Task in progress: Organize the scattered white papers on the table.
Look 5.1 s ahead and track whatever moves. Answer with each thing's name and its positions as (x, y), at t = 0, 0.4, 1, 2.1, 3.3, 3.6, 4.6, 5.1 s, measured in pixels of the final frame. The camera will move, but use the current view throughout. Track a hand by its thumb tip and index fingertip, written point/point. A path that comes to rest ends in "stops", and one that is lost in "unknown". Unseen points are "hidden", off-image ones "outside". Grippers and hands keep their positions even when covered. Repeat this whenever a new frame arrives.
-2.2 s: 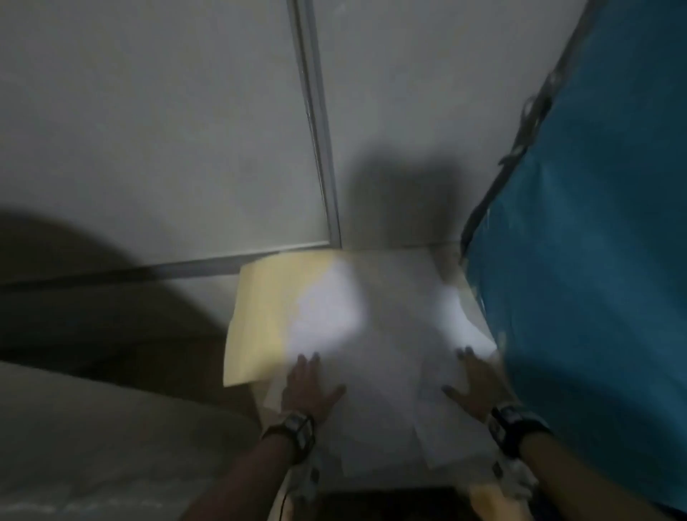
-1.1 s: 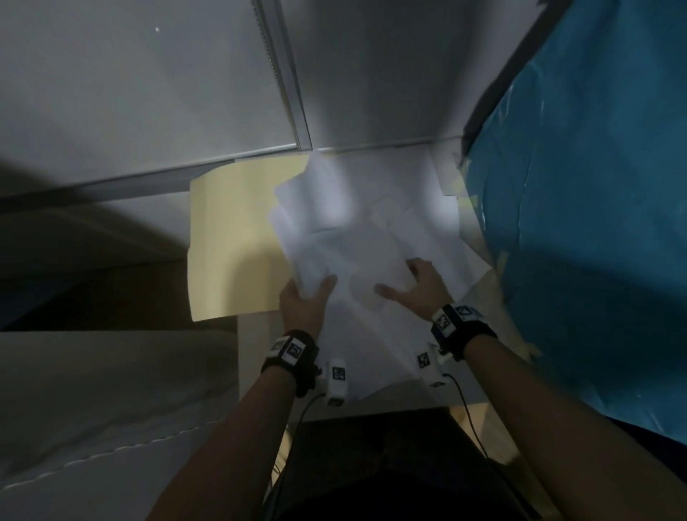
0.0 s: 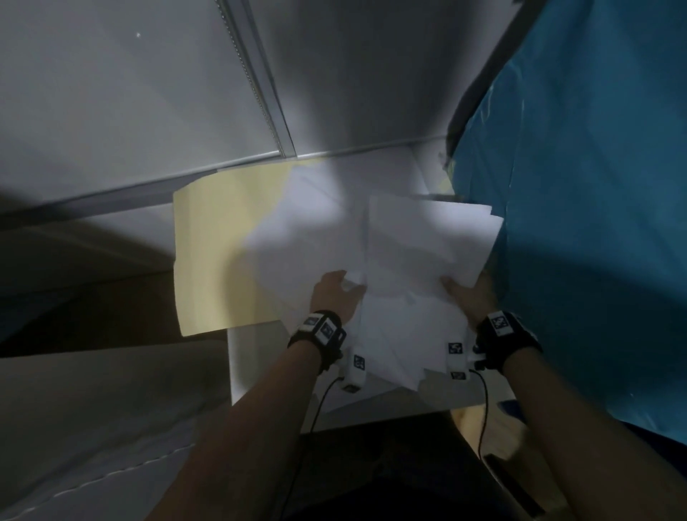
white paper sheets: (376, 274) (371, 279) (371, 272) (341, 270) (372, 228) (343, 272) (349, 215) (367, 262)
left hand: (365, 284)/(350, 285) (316, 279)/(268, 277) (320, 270)/(293, 259) (321, 284)/(306, 278) (310, 299)/(308, 297) (292, 268)/(298, 277) (325, 253)/(279, 233) (333, 301)/(267, 285)
right hand: (439, 273)/(457, 263) (441, 284)/(460, 263) (434, 274)/(455, 250) (363, 271)/(372, 264) (450, 176)/(450, 178) (384, 275)/(385, 258) (363, 248)/(382, 225) (432, 239)/(440, 238)

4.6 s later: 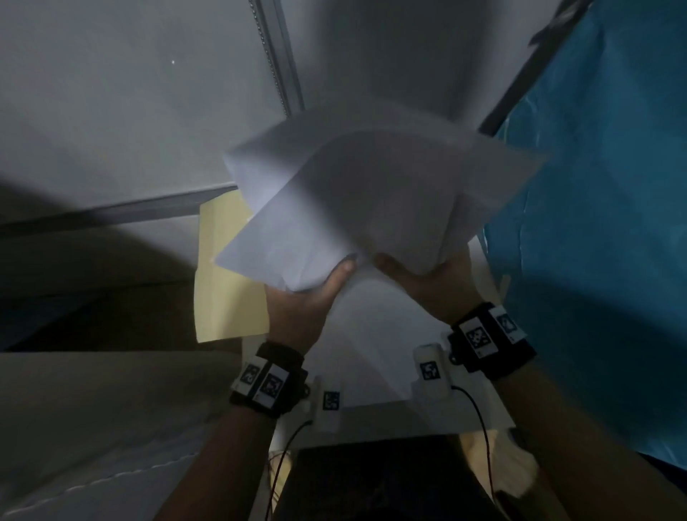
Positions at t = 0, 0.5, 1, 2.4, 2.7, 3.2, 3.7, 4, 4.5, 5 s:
white paper sheets: (370, 231) (383, 279) (384, 295) (372, 278) (368, 304) (369, 260) (370, 268) (371, 253) (358, 303) (358, 298)
left hand: (345, 266)/(302, 245) (348, 315)/(284, 296) (324, 308)/(295, 302) (315, 261)/(312, 247) (332, 303)/(329, 293) (345, 289)/(328, 281) (349, 288)/(323, 264) (340, 278)/(325, 276) (322, 345)/(302, 331) (319, 336)/(298, 326)
right hand: (382, 263)/(402, 240) (447, 259)/(454, 259) (453, 304)/(468, 289) (443, 284)/(440, 285) (417, 279)/(406, 293) (399, 290)/(412, 261) (388, 281)/(403, 243) (390, 274)/(400, 261) (369, 261)/(392, 227) (438, 273)/(457, 248)

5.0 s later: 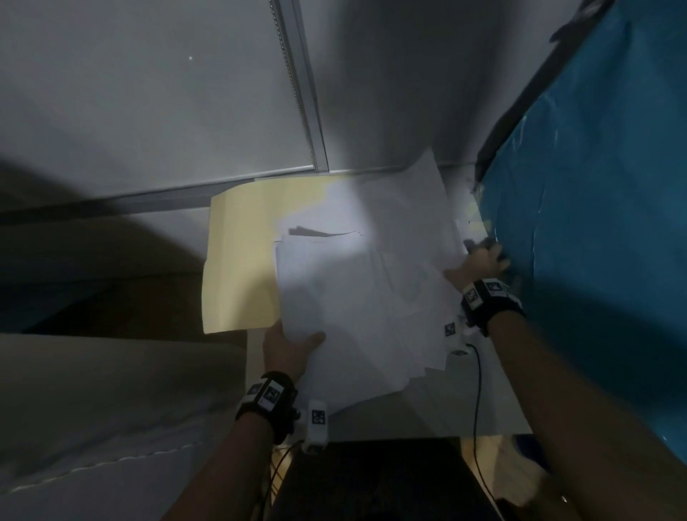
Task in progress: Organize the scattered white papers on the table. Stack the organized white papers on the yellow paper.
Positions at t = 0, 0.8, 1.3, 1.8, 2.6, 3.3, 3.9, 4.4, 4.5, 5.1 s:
white paper sheets: (365, 295) (392, 273) (360, 294) (366, 302) (375, 264) (382, 280) (377, 301) (366, 247) (370, 208) (374, 226)
left hand: (324, 332)/(304, 321) (342, 326)/(316, 306) (308, 288)/(325, 302) (338, 320)/(330, 293) (351, 258)/(331, 247) (358, 287)/(312, 295) (364, 314)/(350, 304) (352, 285)/(337, 274) (345, 268)/(325, 255) (356, 276)/(337, 249)
right hand: (447, 273)/(468, 249) (477, 204)/(483, 196) (406, 298)/(413, 271) (398, 285)/(405, 262) (389, 261)/(411, 226) (416, 276)/(438, 254) (404, 309)/(416, 276) (396, 271)/(410, 243) (399, 251)/(420, 220) (389, 263)/(407, 230)

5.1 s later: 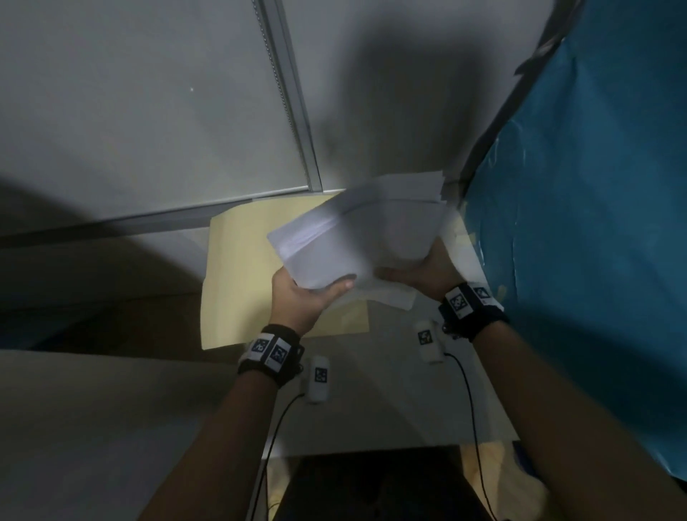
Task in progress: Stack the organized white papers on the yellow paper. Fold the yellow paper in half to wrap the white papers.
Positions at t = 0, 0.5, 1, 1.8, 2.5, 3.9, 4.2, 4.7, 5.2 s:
white paper sheets: (363, 238) (366, 269) (368, 253) (378, 298) (370, 270) (374, 246) (373, 249) (397, 240) (403, 255)
yellow paper folder: (258, 274) (258, 274) (258, 274) (258, 274) (258, 274) (258, 274) (258, 274) (277, 289) (331, 312)
left hand: (347, 285)/(329, 261) (346, 289)/(327, 272) (353, 290)/(334, 291) (355, 293)/(338, 267) (331, 308)/(310, 282) (353, 284)/(329, 271) (354, 289)/(333, 277) (331, 327)/(325, 295) (340, 345)/(315, 288)
right hand: (378, 273)/(394, 242) (384, 285)/(406, 262) (378, 284)/(391, 270) (413, 296)/(411, 294) (408, 290)/(428, 265) (395, 271)/(406, 252) (390, 278)/(399, 273) (420, 255)/(428, 247) (427, 269)/(436, 253)

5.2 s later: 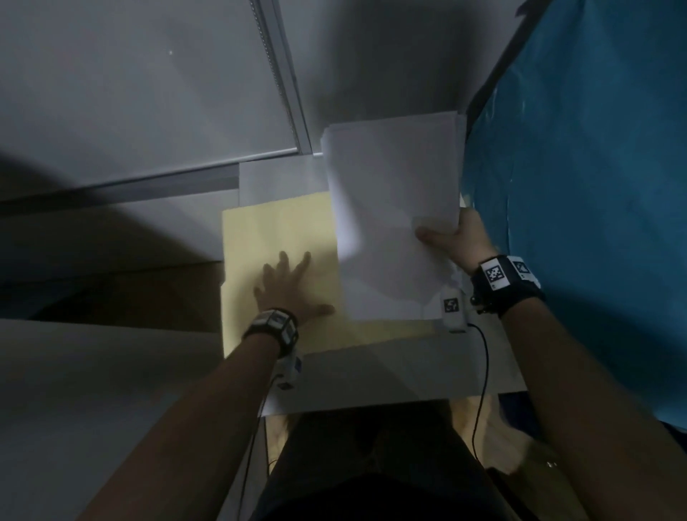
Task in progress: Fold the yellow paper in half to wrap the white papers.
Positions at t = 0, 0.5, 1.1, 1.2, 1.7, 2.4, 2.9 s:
white paper sheets: (395, 217) (393, 264) (392, 274) (392, 274) (392, 274) (350, 195) (338, 194)
yellow paper folder: (322, 274) (332, 282) (332, 282) (331, 282) (390, 275) (309, 243) (296, 237)
left hand: (333, 309)/(306, 254) (329, 289)/(292, 257) (309, 298)/(247, 295) (301, 283)/(256, 279) (367, 304)/(360, 279) (288, 275)/(268, 263) (261, 261)/(260, 256)
right hand: (420, 230)/(429, 214) (407, 266)/(426, 249) (419, 277)/(461, 257) (421, 277)/(454, 256) (449, 234)/(441, 256) (349, 265)/(361, 250) (336, 252)/(356, 234)

